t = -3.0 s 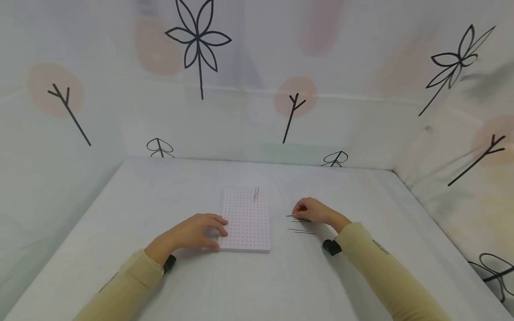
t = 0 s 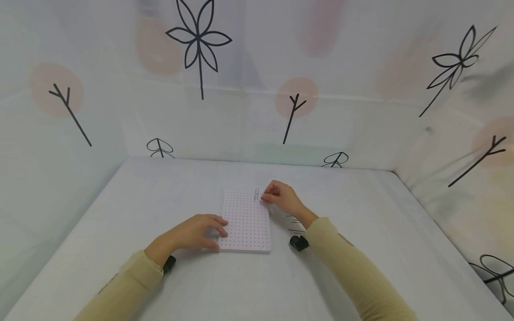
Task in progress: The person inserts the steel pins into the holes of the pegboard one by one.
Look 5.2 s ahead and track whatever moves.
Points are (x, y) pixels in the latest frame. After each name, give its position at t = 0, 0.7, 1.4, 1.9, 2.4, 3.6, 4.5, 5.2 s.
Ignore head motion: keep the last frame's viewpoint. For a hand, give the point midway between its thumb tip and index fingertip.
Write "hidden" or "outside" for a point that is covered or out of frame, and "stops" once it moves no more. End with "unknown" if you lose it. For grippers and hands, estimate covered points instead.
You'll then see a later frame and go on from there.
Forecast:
right hand: (271, 197) (267, 198) (267, 199) (271, 201) (280, 202) (301, 214) (301, 216) (300, 209)

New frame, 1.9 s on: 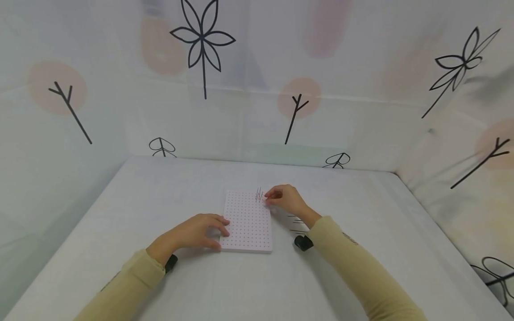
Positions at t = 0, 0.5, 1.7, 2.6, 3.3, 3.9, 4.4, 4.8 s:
thin steel pin: (292, 216) (292, 216) (292, 216) (296, 217) (297, 207) (289, 203) (283, 202) (277, 201)
right hand: (273, 201) (282, 202) (303, 214) (303, 217) (302, 209) (295, 205) (290, 203) (284, 201)

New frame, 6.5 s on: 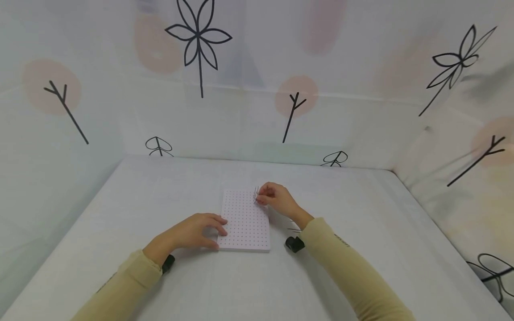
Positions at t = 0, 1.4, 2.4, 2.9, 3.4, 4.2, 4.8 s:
thin steel pin: (300, 219) (300, 219) (300, 219) (300, 219) (300, 219) (302, 218) (300, 209)
right hand: (265, 198) (273, 203) (293, 207) (303, 213) (308, 221) (309, 221) (306, 210)

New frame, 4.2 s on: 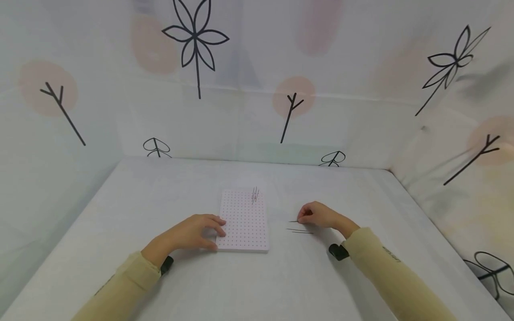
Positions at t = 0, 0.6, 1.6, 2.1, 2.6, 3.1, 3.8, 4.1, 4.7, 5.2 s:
thin steel pin: (300, 218) (298, 209) (291, 203) (283, 202) (276, 199) (270, 197) (260, 196) stops
right hand: (307, 221) (304, 210) (296, 205) (290, 202) (283, 200) (277, 198) (269, 196) stops

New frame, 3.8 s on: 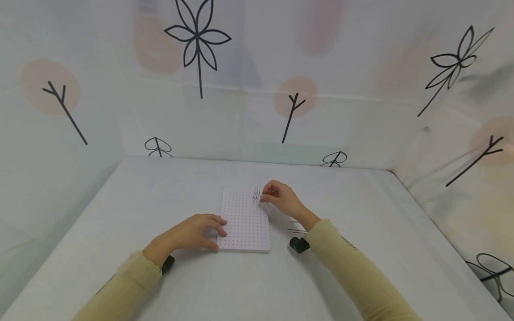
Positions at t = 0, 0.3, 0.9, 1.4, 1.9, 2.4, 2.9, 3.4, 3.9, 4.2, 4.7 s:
right hand: (270, 196) (269, 197) (266, 199) (267, 199) (275, 201) (285, 203) (294, 207) (304, 213) (308, 224) stops

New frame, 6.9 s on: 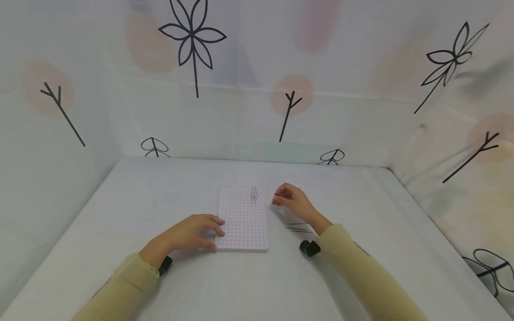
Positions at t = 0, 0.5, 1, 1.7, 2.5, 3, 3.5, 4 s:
thin steel pin: (276, 196) (267, 193) (265, 190) stops
right hand: (282, 197) (272, 194) (269, 191) stops

